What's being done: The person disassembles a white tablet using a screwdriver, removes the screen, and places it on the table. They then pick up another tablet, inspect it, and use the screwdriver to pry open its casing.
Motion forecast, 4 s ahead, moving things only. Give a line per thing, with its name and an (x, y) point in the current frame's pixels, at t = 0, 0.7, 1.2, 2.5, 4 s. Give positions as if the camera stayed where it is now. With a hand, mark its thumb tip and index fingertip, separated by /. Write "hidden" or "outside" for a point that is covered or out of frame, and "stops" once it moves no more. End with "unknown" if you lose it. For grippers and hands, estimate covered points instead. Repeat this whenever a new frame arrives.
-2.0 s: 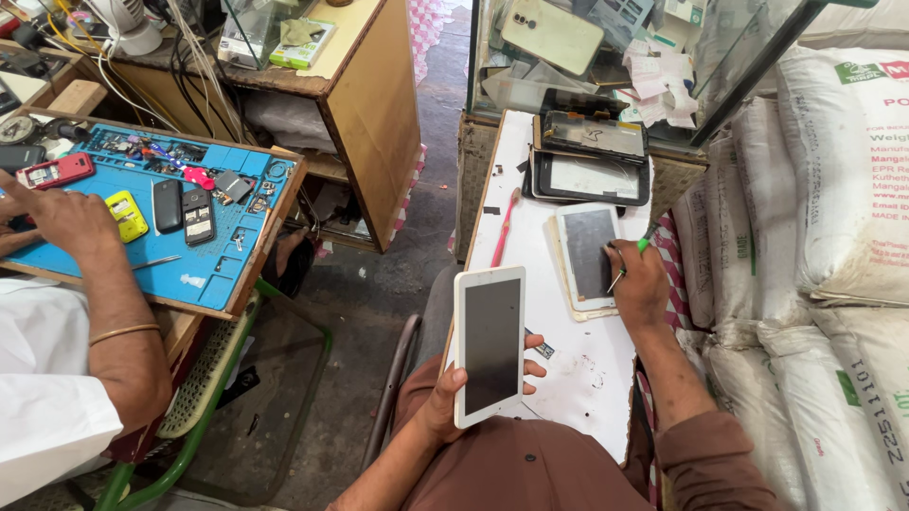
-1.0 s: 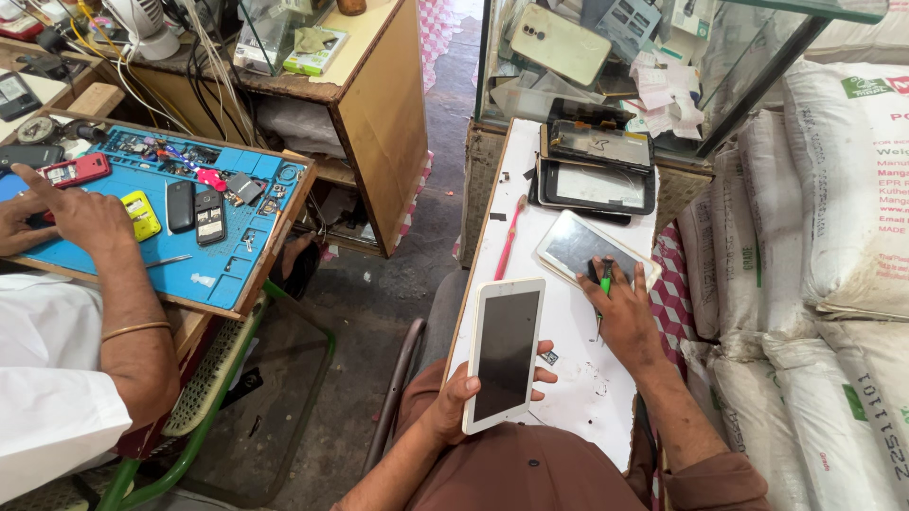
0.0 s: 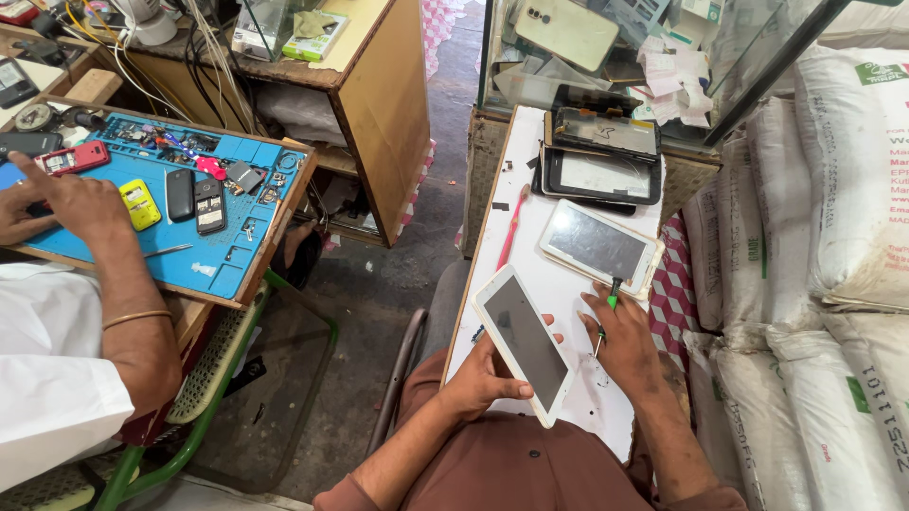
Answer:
white tablet with dark screen: (523, 342) (570, 341) (562, 331) (587, 324) (575, 316)
green and black screwdriver: (606, 312) (627, 371) (632, 379) (624, 389) (629, 383)
left hand: (535, 396)/(543, 320) (569, 412)/(586, 315) (577, 354)/(597, 305) (602, 389)/(573, 278) (600, 385)/(564, 271)
right hand: (585, 317)/(586, 295) (601, 364)/(598, 335) (599, 368)/(606, 339) (580, 409)/(601, 353) (582, 392)/(596, 342)

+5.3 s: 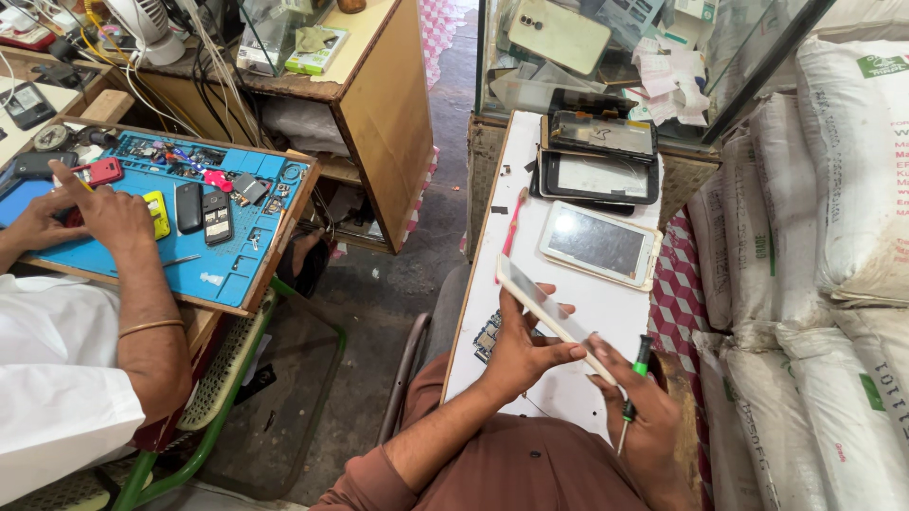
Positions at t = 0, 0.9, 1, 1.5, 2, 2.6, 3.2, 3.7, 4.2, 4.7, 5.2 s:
white tablet with dark screen: (554, 318) (586, 324) (588, 326) (597, 336) (561, 333) (553, 326) (553, 325) (556, 324) (561, 320) (566, 324) (567, 324)
green and black screwdriver: (635, 387) (692, 378) (692, 383) (703, 386) (650, 404) (628, 401) (624, 403) (629, 404) (621, 394) (621, 393) (624, 384)
left hand: (580, 349)/(529, 276) (564, 338)/(577, 322) (563, 340)/(574, 324) (573, 345)/(569, 319) (567, 341)/(508, 267) (575, 350)/(500, 253) (578, 354)/(511, 250) (580, 355)/(519, 250) (588, 363)/(534, 255) (590, 364)/(546, 261) (592, 366)/(546, 260)
right hand: (597, 376)/(597, 347) (666, 380)/(693, 331) (669, 382)/(690, 336) (690, 384)/(680, 359) (615, 401)/(608, 382) (600, 416)/(589, 382) (600, 422)/(585, 387) (596, 418)/(588, 392) (590, 401)/(585, 384) (589, 393)/(590, 384) (591, 383)/(592, 356)

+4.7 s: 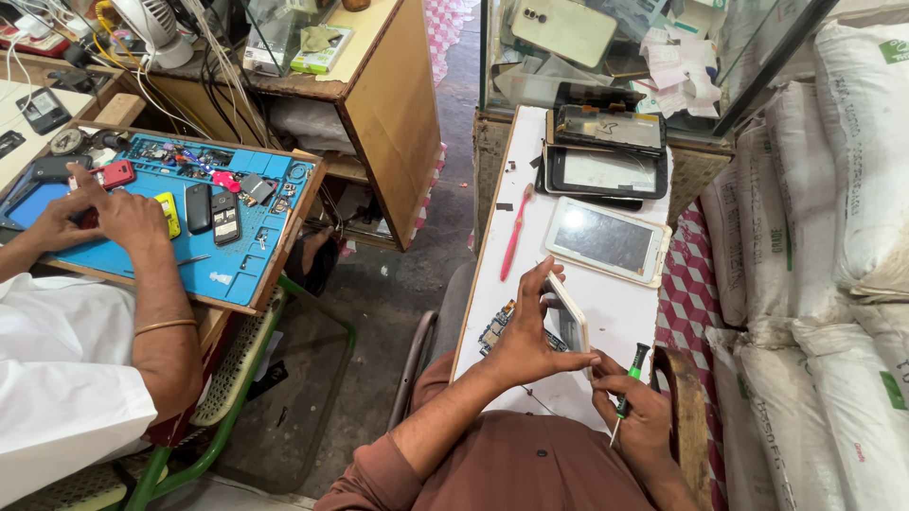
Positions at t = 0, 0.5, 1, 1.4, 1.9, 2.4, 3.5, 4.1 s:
white tablet with dark screen: (571, 321) (572, 321) (583, 326) (573, 331) (580, 295) (574, 279) stops
green and black screwdriver: (628, 390) (631, 381) (633, 389) (635, 391) (633, 384) (635, 368) (638, 365) (643, 367)
left hand: (595, 362)/(550, 257) (597, 363)/(549, 256) (605, 376)/(562, 260) (583, 334)/(525, 245) (593, 349)/(547, 263) (593, 340)/(535, 238) (613, 343)/(542, 228) (609, 339)/(542, 231)
right hand: (595, 390)/(597, 381) (597, 381)/(598, 353) (598, 390)/(606, 354) (596, 398)/(595, 361) (595, 383)/(605, 348) (602, 378)/(603, 335) (608, 378)/(609, 330) (607, 377)/(614, 329)

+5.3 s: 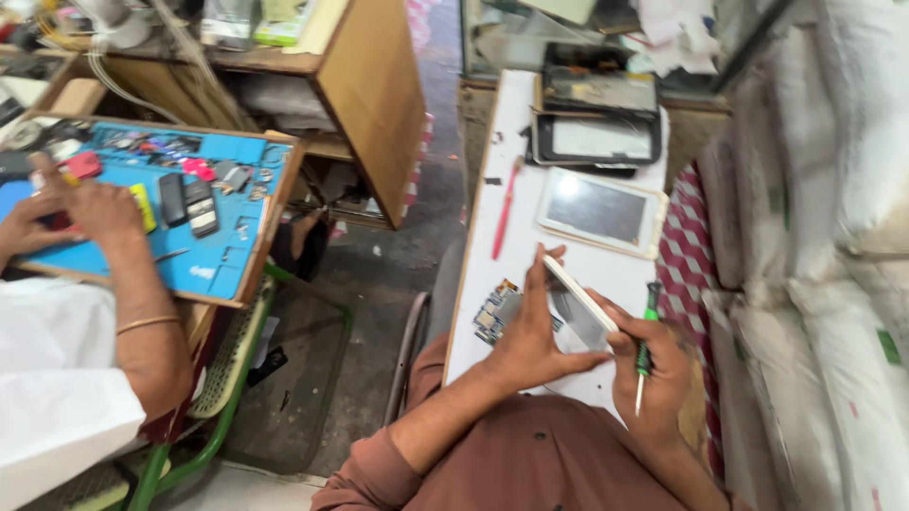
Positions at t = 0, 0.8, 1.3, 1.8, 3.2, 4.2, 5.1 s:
white tablet with dark screen: (579, 301) (568, 312) (570, 314) (575, 321) (596, 322) (594, 324) (595, 331)
green and black screwdriver: (646, 343) (635, 356) (633, 358) (645, 366) (652, 374) (662, 372) (653, 368)
left hand: (602, 358)/(535, 245) (606, 358)/(551, 255) (607, 357)/(551, 255) (603, 359)/(557, 255) (615, 366)/(587, 260) (613, 373)/(596, 272) (611, 380)/(610, 286)
right hand: (611, 333)/(611, 320) (598, 346)/(594, 332) (605, 343)/(596, 330) (611, 369)/(607, 330) (620, 372)/(621, 348) (621, 371)/(630, 341) (618, 380)/(621, 330)

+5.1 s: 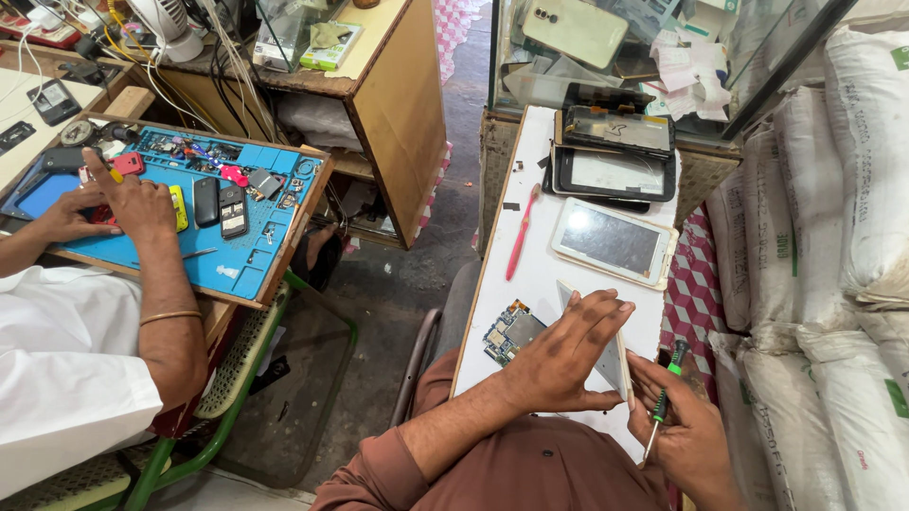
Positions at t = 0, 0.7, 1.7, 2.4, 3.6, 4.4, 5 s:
right hand: (630, 403)/(635, 354) (625, 397)/(630, 353) (623, 395)/(628, 350) (626, 393)/(633, 349) (618, 387)/(628, 347) (626, 407)/(633, 350) (620, 409)/(630, 355)

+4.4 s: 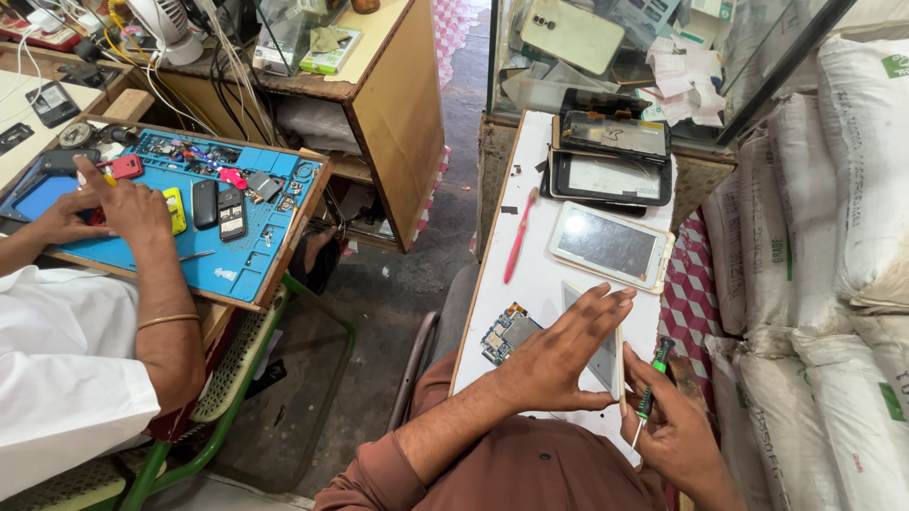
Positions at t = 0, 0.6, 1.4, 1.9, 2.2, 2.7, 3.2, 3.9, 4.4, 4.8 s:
white tablet with dark screen: (605, 355) (603, 358) (595, 344) (597, 344) (596, 343) (593, 348) (596, 345) (602, 343) stops
left hand: (613, 406)/(628, 303) (612, 405)/(626, 299) (609, 396)/(610, 284) (611, 394)/(609, 285) (608, 392)/(609, 285) (613, 401)/(599, 289) (622, 396)/(599, 284) (621, 388)/(600, 284) (623, 381)/(602, 279) (618, 378)/(597, 280)
right hand: (622, 409)/(630, 352) (617, 410)/(627, 356) (606, 404)/(615, 351) (609, 398)/(620, 347) (607, 399)/(621, 348) (605, 391)/(614, 357) (627, 379)/(625, 366) (635, 376)/(636, 354) (638, 371)/(638, 350) (625, 372)/(625, 343)

